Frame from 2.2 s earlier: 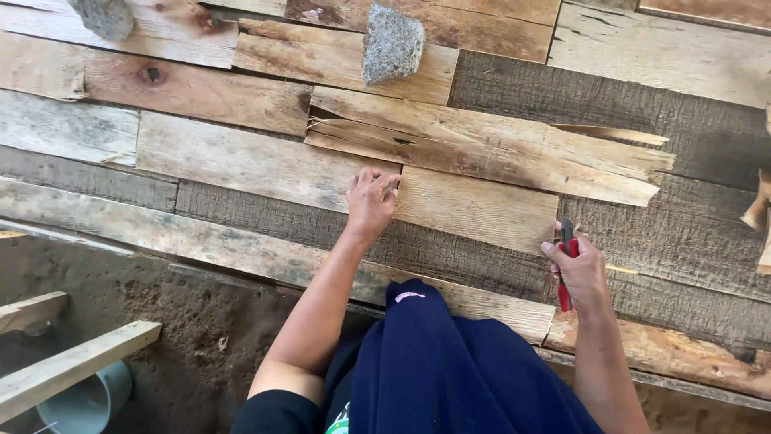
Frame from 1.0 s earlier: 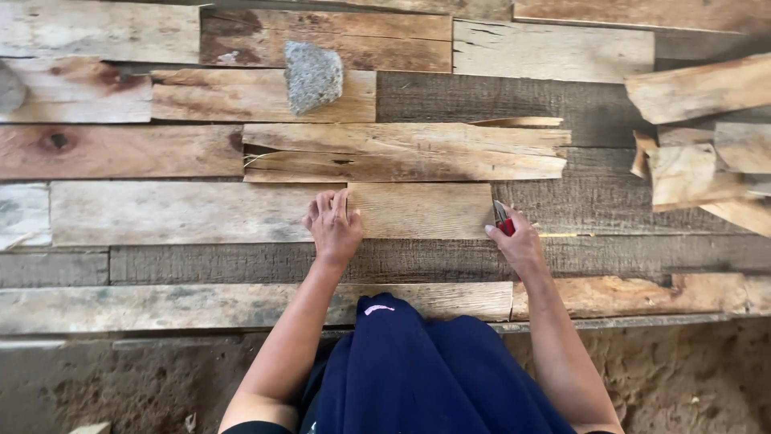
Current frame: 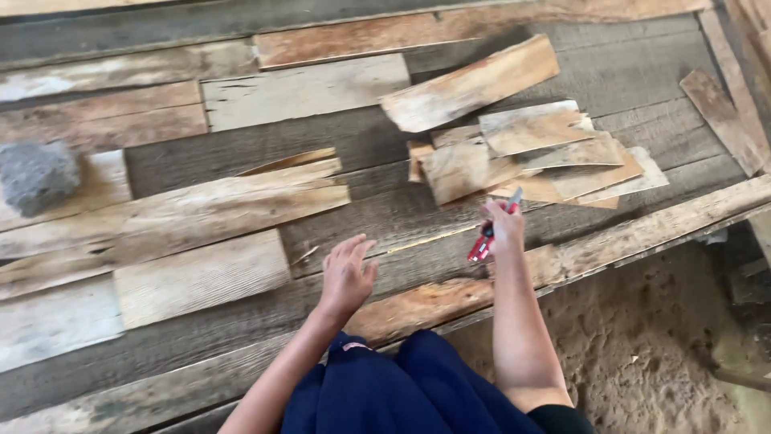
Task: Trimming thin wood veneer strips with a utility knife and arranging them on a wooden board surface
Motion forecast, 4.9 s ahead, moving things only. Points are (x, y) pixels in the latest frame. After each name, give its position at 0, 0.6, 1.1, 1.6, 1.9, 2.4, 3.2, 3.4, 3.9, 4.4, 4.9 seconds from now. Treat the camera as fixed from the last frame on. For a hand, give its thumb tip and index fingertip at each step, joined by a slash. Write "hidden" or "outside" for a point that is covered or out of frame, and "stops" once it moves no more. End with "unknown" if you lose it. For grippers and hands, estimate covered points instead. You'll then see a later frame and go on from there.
red utility knife: (494, 229) (528, 157) (545, 138) (400, 207) (442, 200) (461, 210) (440, 235) (438, 233) (432, 213) (448, 214) (553, 225)
brown veneer strip with knot hole: (534, 128) (539, 126) (542, 116) (374, 223) (362, 229) (373, 204) (366, 236) (370, 236) (369, 235) (366, 234) (345, 237)
left hand: (376, 266)/(374, 243) (457, 217)/(437, 194) (438, 222)/(431, 209) (365, 225)/(362, 216) (294, 256)/(281, 249) (368, 277)/(363, 273) (303, 266)/(284, 243) (307, 266)/(291, 240) (308, 266)/(299, 238) (314, 260)/(302, 232) (450, 211)/(436, 205)
right hand: (486, 202)/(493, 205) (526, 163)/(522, 148) (543, 145)/(536, 135) (401, 214)/(375, 188) (424, 207)/(419, 193) (440, 203)/(437, 195) (419, 227)/(416, 220) (418, 226)/(416, 219) (416, 226)/(420, 219) (431, 219)/(436, 218) (562, 199)/(572, 205)

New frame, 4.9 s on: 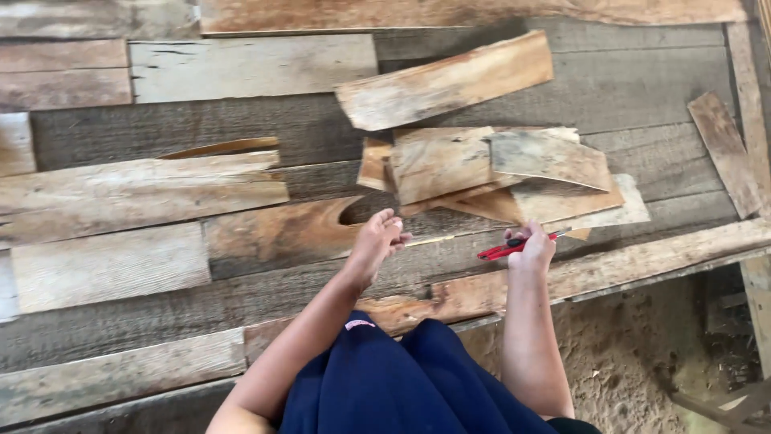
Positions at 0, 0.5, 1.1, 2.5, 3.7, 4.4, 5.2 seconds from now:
red utility knife: (516, 247) (570, 226) (573, 211) (595, 218) (647, 235) (705, 261) (553, 198)
dark stained veneer strip with jagged end: hidden (503, 144) (503, 144) (503, 144) (611, 182) (673, 168) (504, 150)
short yellowish veneer piece: (442, 163) (467, 164) (510, 112) (579, 151) (614, 188) stops
long orange and white veneer strip: (445, 81) (445, 81) (445, 81) (445, 81) (445, 81) (443, 148) (500, 180)
long golden orange veneer strip: (482, 205) (482, 205) (482, 205) (505, 198) (511, 220) stops
left hand: (399, 224)/(389, 213) (445, 190)/(436, 198) (493, 165)/(485, 181) (401, 166)/(388, 150) (386, 133)/(369, 142) (398, 190)/(404, 185) (412, 196)/(380, 182)
right hand: (530, 222)/(540, 230) (573, 199)/(578, 207) (570, 182)/(572, 180) (616, 187)/(611, 192) (617, 204)/(630, 203) outside/(752, 277) (574, 157)/(575, 164)

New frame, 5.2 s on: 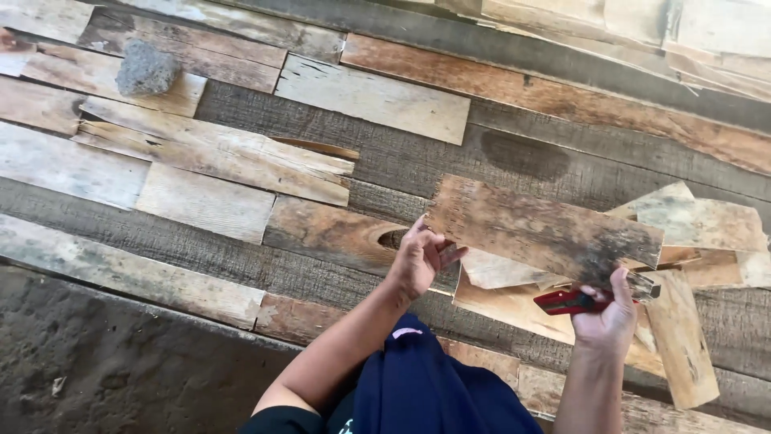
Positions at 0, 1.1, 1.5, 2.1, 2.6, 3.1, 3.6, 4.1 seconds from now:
red utility knife: (584, 300) (580, 199) (583, 198) (618, 166) (612, 165) (611, 159) (606, 156) (703, 190)
dark stained veneer strip with jagged end: (545, 231) (551, 146) (546, 146) stops
left hand: (442, 238)/(423, 218) (477, 147)/(480, 121) stops
right hand: (619, 268)/(619, 276) (596, 175)/(601, 182) (591, 174)/(595, 183) (597, 161)/(624, 158) (590, 167)/(615, 167) (591, 163)/(609, 166) (592, 160)/(612, 152) (724, 167)/(721, 165)

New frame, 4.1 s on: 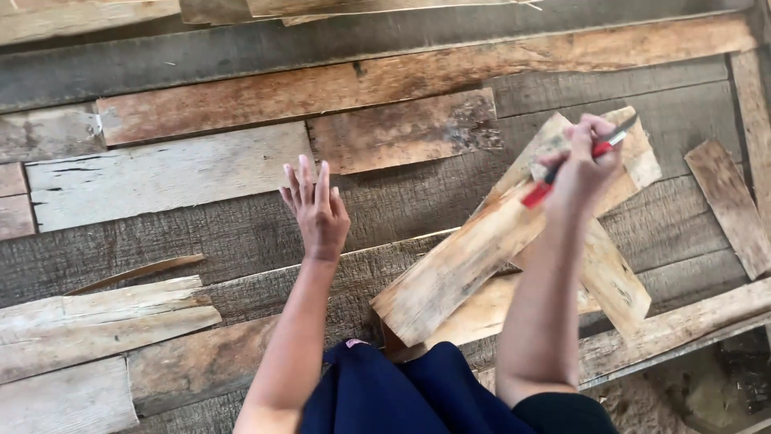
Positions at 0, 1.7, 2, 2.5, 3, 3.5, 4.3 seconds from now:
red utility knife: (578, 159) (603, 297) (453, 285) (322, 270) (192, 255) (180, 248) (304, 263)
short yellowish veneer piece: (612, 275) (580, 197) (369, 225) (366, 253) (366, 253) (366, 253) (348, 253)
long split veneer strip: (106, 325) (106, 325) (106, 325) (23, 329) (36, 330) (42, 333) (45, 328)
left hand: (334, 188)/(326, 162) (322, 341)/(316, 318) (148, 350)/(138, 328) (36, 338)/outside (62, 328)/(15, 302) (71, 334)/(53, 294) (93, 325)/(66, 285)
right hand: (589, 128)/(586, 125) (597, 243)/(616, 244) (434, 257)/(446, 249) (202, 276)/(200, 260) (192, 265)/(195, 255) (176, 270)/(178, 265) (280, 269)/(309, 253)

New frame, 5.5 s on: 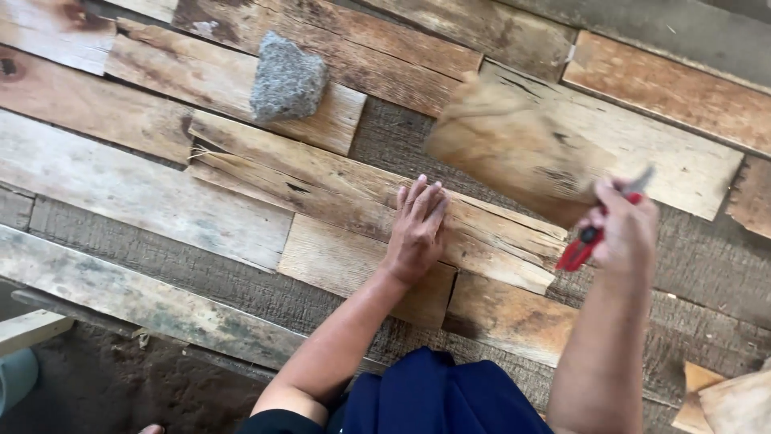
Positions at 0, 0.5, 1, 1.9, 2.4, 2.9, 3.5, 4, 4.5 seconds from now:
red utility knife: (599, 227) (533, 192) (555, 203) (712, 416) (768, 409) outside (735, 398) outside (688, 391)
short yellowish veneer piece: (518, 151) (449, 145) (468, 149) (613, 336) (658, 329) (635, 329) (644, 327) stops
left hand: (443, 214)/(448, 198) (428, 205)/(435, 184) (428, 208)/(434, 195) (653, 361)/(626, 307) (698, 406)/(722, 353) (665, 389)/(703, 343) (677, 371)/(713, 347) (658, 404)/(704, 342) (664, 362)/(692, 335)
right hand: (601, 185)/(604, 186) (521, 158)/(528, 162) (546, 167)/(551, 173) (705, 398)/(693, 387) outside/(768, 391) (757, 359)/(756, 357) (730, 420)/(725, 419) outside (643, 394)/(683, 395)

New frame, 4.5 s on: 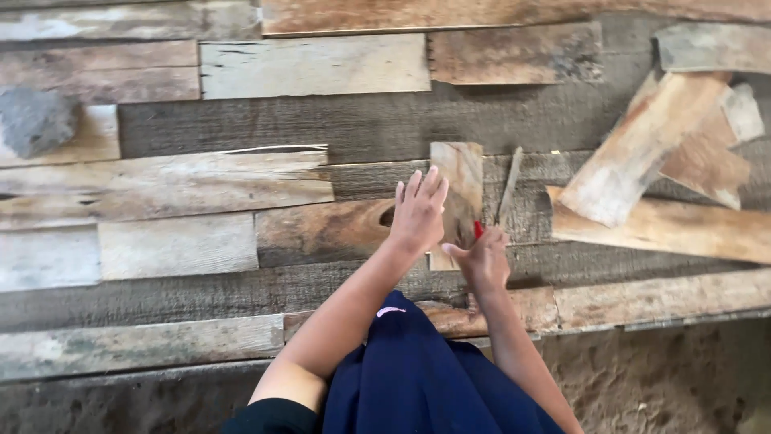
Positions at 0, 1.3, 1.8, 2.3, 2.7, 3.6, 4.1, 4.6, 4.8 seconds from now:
red utility knife: (478, 230) (278, 119) (263, 120) (252, 108) (276, 120) (270, 149) (317, 167) (575, 248) (602, 241)
short yellowish veneer piece: (455, 203) (226, 130) (208, 132) (209, 134) (202, 129) (208, 132) (199, 132) (192, 130) (192, 130)
left hand: (440, 213)/(446, 182) (151, 174)/(145, 160) (129, 151)/(106, 141) (147, 146)/(116, 134) (178, 135)/(166, 111) (202, 141)/(187, 111) (206, 140)/(189, 109) (400, 247)/(409, 228) (471, 261)/(483, 244)
right hand: (445, 248)/(483, 237) (261, 125)/(265, 116) (247, 125)/(258, 111) (236, 131)/(255, 113) (262, 139)/(270, 133) (265, 160)/(271, 151) (311, 168)/(314, 160) (575, 222)/(580, 235) (599, 219)/(605, 231)

